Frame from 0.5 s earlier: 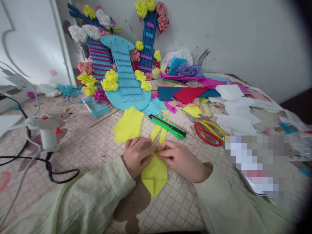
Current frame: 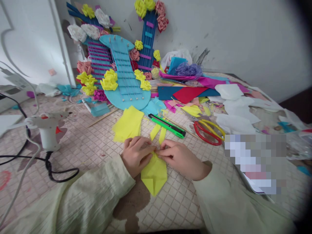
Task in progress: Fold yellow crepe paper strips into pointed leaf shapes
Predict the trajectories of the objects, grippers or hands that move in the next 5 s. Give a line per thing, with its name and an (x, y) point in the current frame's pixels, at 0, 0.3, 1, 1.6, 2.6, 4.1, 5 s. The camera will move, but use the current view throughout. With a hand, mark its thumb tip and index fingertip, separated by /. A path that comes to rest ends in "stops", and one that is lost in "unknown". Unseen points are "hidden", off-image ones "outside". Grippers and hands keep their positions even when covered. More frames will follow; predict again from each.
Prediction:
yellow crepe paper piece: (154, 174) (154, 175) (154, 174) (153, 172) (152, 157) (154, 160) (154, 161)
left hand: (151, 153)/(157, 148) (150, 153)/(158, 149) (149, 153)/(154, 153) (150, 152)/(152, 149) (146, 122)/(154, 130) (160, 141)/(156, 148) (159, 143)/(157, 149)
right hand: (160, 155)/(156, 159) (160, 155)/(156, 158) (160, 155)/(154, 157) (159, 154)/(157, 153) (164, 142)/(161, 145) (159, 136)/(156, 140) (158, 137)/(155, 139)

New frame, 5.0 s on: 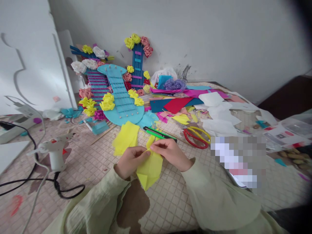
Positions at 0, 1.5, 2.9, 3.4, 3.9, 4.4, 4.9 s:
yellow crepe paper piece: (150, 169) (148, 168) (149, 169) (148, 162) (143, 160) (149, 162) (152, 165)
left hand: (152, 153)/(152, 158) (152, 154)/(149, 159) (152, 155)/(148, 162) (151, 151)/(149, 155) (147, 148)/(149, 150) (138, 154)/(139, 149) (147, 175)/(147, 171)
right hand: (151, 147)/(149, 150) (152, 148)/(150, 153) (151, 149)/(149, 152) (155, 144)/(152, 148) (158, 156)/(154, 159) (166, 165)/(161, 166) (167, 166)/(162, 165)

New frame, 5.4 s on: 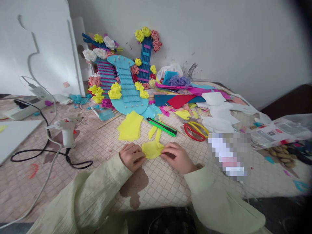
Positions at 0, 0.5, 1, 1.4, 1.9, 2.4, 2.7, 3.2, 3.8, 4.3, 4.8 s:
yellow crepe paper piece: (152, 150) (152, 150) (152, 149) (152, 149) (151, 149) (151, 149) (151, 150) (149, 149) (152, 150) (152, 157) (156, 150)
left hand: (145, 157)/(145, 157) (145, 158)/(144, 158) (144, 155)/(142, 158) (144, 154)/(141, 158) (144, 154)/(140, 158) (144, 154)/(139, 157) (142, 155)/(136, 158) (142, 156)/(136, 158) (142, 155)/(136, 156) (143, 159)/(144, 142) (149, 150)/(151, 148)
right hand: (163, 156)/(161, 154) (162, 155)/(161, 155) (161, 152)/(163, 155) (163, 152)/(164, 155) (163, 152)/(165, 156) (163, 153)/(164, 155) (163, 153)/(160, 154) (158, 159)/(146, 159) (168, 158)/(160, 157) (167, 154)/(163, 141) (157, 142)/(156, 146)

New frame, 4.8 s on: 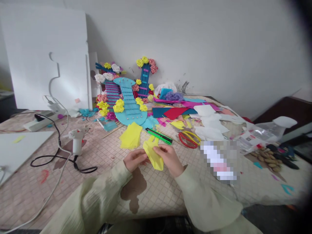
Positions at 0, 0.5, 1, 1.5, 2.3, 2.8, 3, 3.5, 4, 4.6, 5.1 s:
yellow crepe paper piece: (154, 155) (149, 158) (149, 157) (150, 161) stops
left hand: (148, 155)/(149, 154) (152, 152)/(151, 151) (151, 153)/(152, 151) (145, 153)/(147, 150) (145, 172)/(143, 167) (143, 166)/(143, 167) (142, 166)/(141, 167) (143, 166)/(141, 167) (144, 166)/(141, 168) (144, 166)/(140, 169) (142, 168)/(136, 167)
right hand: (154, 148)/(153, 152) (167, 150)/(163, 149) (170, 151)/(174, 153) (165, 157)/(159, 159) (160, 164)/(159, 166) (159, 164)/(160, 164) (159, 164)/(160, 164) (158, 164)/(160, 165) (159, 163)/(160, 165) (158, 162)/(161, 165) (159, 163)/(158, 166)

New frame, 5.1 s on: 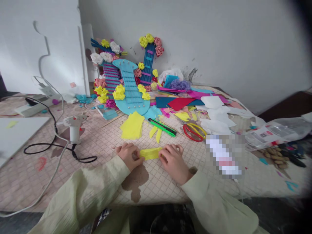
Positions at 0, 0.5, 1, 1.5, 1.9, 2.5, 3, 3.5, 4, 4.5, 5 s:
left hand: (143, 159)/(137, 158) (143, 159)/(137, 156) (143, 159)/(137, 157) (144, 158)/(137, 158) (143, 159)/(137, 158) (142, 159)/(151, 150) (142, 159)/(151, 153) (146, 152)/(149, 151) (145, 153)/(149, 146) (146, 153)/(148, 151) (148, 155)/(149, 156)
right hand: (162, 156)/(160, 158) (158, 160)/(151, 161) (168, 158)/(161, 159) (153, 163)/(143, 158) (162, 159)/(154, 157) (162, 157)/(158, 155) (159, 153)/(156, 153) (156, 147)/(154, 146) (155, 150)/(154, 148) (156, 151)/(154, 149) (163, 139)/(156, 135)

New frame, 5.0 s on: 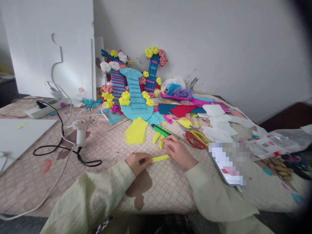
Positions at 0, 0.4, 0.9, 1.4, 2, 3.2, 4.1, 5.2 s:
yellow crepe paper piece: (158, 159) (159, 160) (161, 162) (145, 137) (158, 120) (159, 126) (161, 126) (162, 124)
folded yellow crepe paper strip: (161, 143) (161, 144) (156, 154) (160, 152) (162, 123) (163, 128) (161, 129) (163, 123)
left hand: (152, 160)/(153, 162) (152, 162)/(153, 163) (152, 162)/(153, 164) (140, 145)/(138, 144) (155, 124)/(154, 125) (157, 131)/(155, 132) (158, 132)/(157, 130) (159, 133)/(159, 124)
right hand: (167, 146)/(160, 141) (165, 142)/(160, 144) (161, 153)/(157, 153) (160, 147)/(164, 152) (162, 123)/(163, 128) (163, 128)/(164, 133) (162, 127)/(160, 131) (160, 129)/(158, 128)

